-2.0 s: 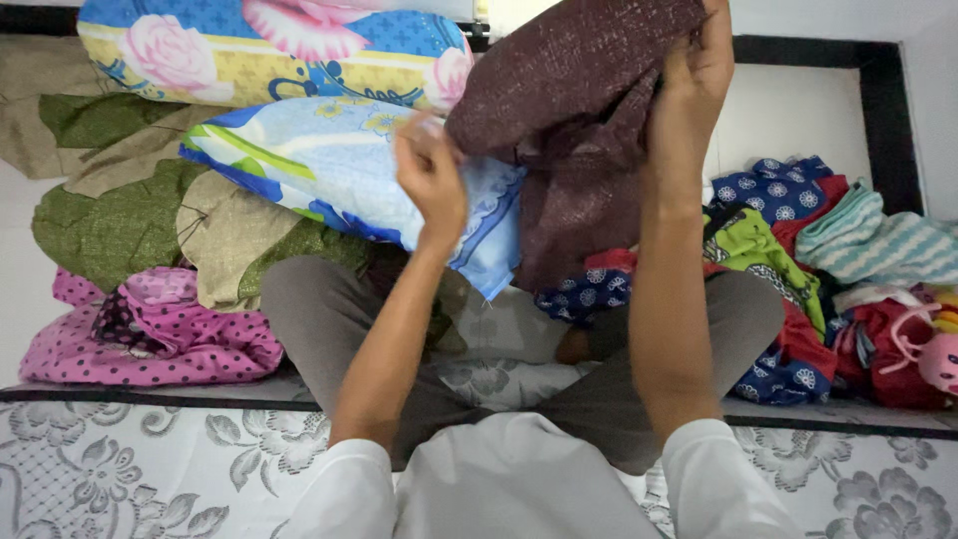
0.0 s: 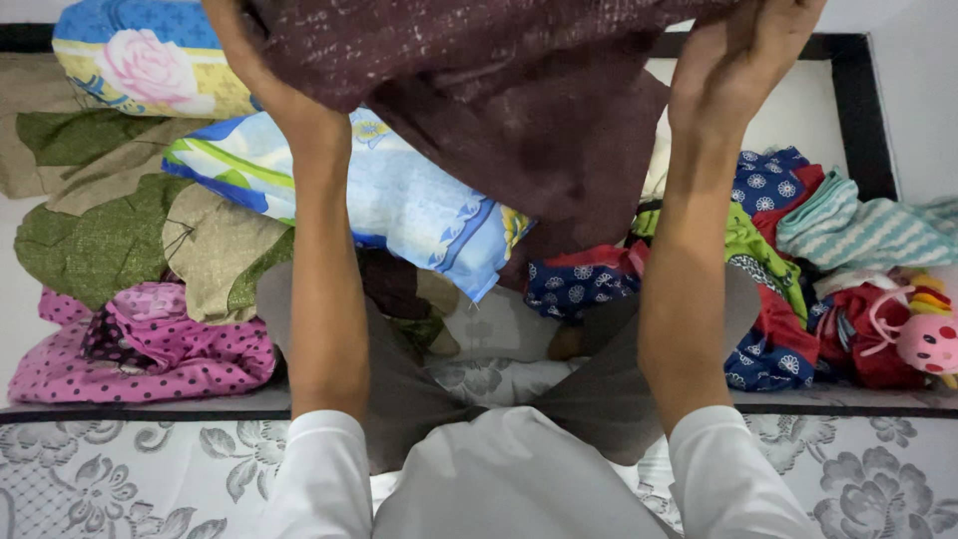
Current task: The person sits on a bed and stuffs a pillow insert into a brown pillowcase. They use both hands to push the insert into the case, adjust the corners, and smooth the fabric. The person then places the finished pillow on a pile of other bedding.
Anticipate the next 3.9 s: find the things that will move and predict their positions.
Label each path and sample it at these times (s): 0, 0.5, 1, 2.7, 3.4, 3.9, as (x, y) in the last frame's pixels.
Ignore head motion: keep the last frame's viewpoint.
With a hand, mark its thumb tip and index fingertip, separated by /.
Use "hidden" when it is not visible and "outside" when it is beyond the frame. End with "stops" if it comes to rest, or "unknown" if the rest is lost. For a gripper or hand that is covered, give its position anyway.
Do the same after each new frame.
brown pillowcase: (494, 67) (506, 71) (643, 74) (622, 66) (567, 139) (560, 133)
left hand: (346, 30)/outside (321, 4)/outside (484, 15)/outside (533, 3)/outside (499, 153)/(475, 126) (499, 133)/(497, 127)

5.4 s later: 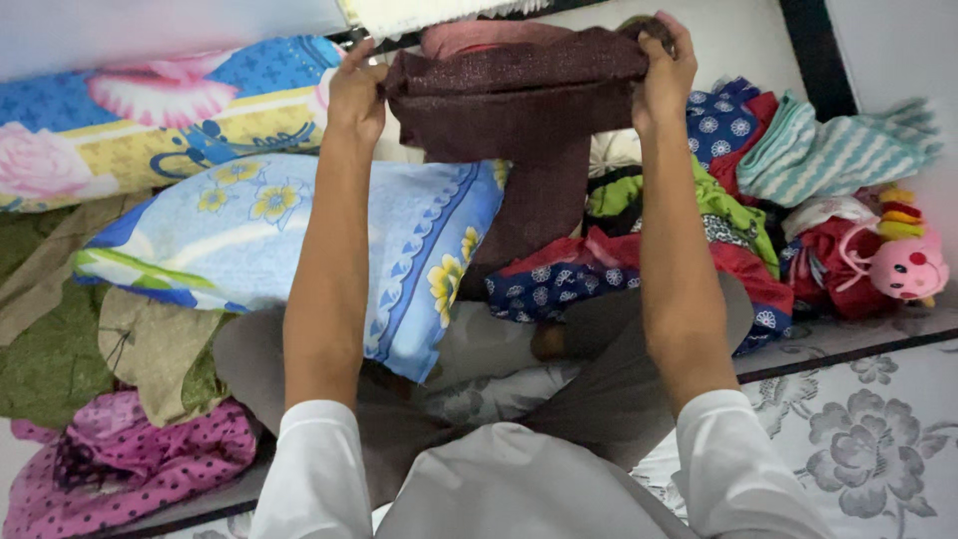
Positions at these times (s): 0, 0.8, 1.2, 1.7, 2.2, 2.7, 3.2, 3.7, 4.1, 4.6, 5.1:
brown pillowcase: (516, 97) (514, 109) (500, 70) (493, 93) (516, 67) stops
blue floral pillow: (284, 240) (284, 240) (284, 240) (284, 240) (297, 270) (249, 313) (267, 310) (261, 313) (157, 265) (123, 152) (185, 144)
left hand: (385, 61)/(371, 28) (430, 132)/(421, 137) (425, 70)/(406, 50) (479, 153)/(462, 131) (259, 200)/(232, 193) (269, 252)/(227, 245) (263, 269)/(246, 281) (265, 289)/(243, 295) (229, 260)/(210, 259) (160, 188)/(140, 201) (222, 197)/(220, 219)
right hand: (648, 36)/(661, 10) (621, 111)/(627, 101) (580, 58)/(598, 32) (529, 131)/(547, 107) (467, 176)/(484, 161) (360, 222)/(366, 185) (351, 242)/(363, 205) (374, 218)/(376, 213) (314, 147)/(321, 148) (181, 69)/(181, 64) (233, 114)/(220, 101)

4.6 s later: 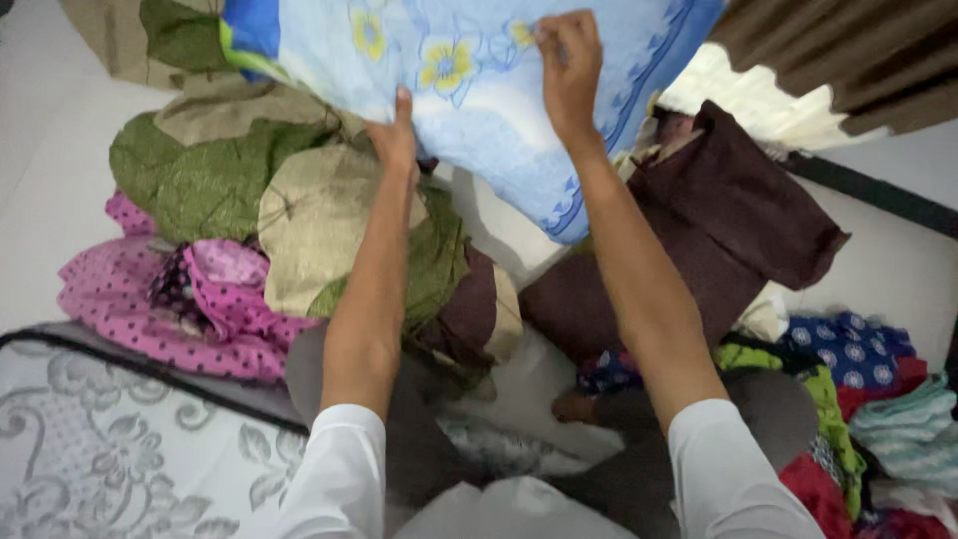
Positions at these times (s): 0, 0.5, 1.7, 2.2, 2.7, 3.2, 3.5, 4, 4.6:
brown pillowcase: (748, 202) (748, 202) (748, 202) (748, 202) (748, 202) (748, 202) (858, 236) (875, 200) (863, 215)
blue floral pillow: (464, 67) (476, 85) (463, 133) (459, 138) (469, 112) stops
brown pillow with green patch: (659, 269) (659, 269) (659, 269) (659, 269) (678, 269) (733, 265) (781, 269) (801, 294) (786, 301)
left hand: (408, 94)/(373, 89) (427, 128)/(401, 139) (464, 248)/(444, 228) (558, 233)/(557, 212) (588, 305)/(544, 286) (655, 280)/(652, 268) (742, 278)/(744, 261) (828, 336)/(829, 305) (785, 251)/(781, 218)
right hand: (540, 34)/(542, 30) (516, 82)/(516, 66) (551, 171)/(593, 143) (607, 212)/(630, 183) (679, 287)/(698, 268) (674, 271)/(700, 251) (770, 270)/(792, 252) (875, 297)/(872, 276) (801, 306)/(841, 257)

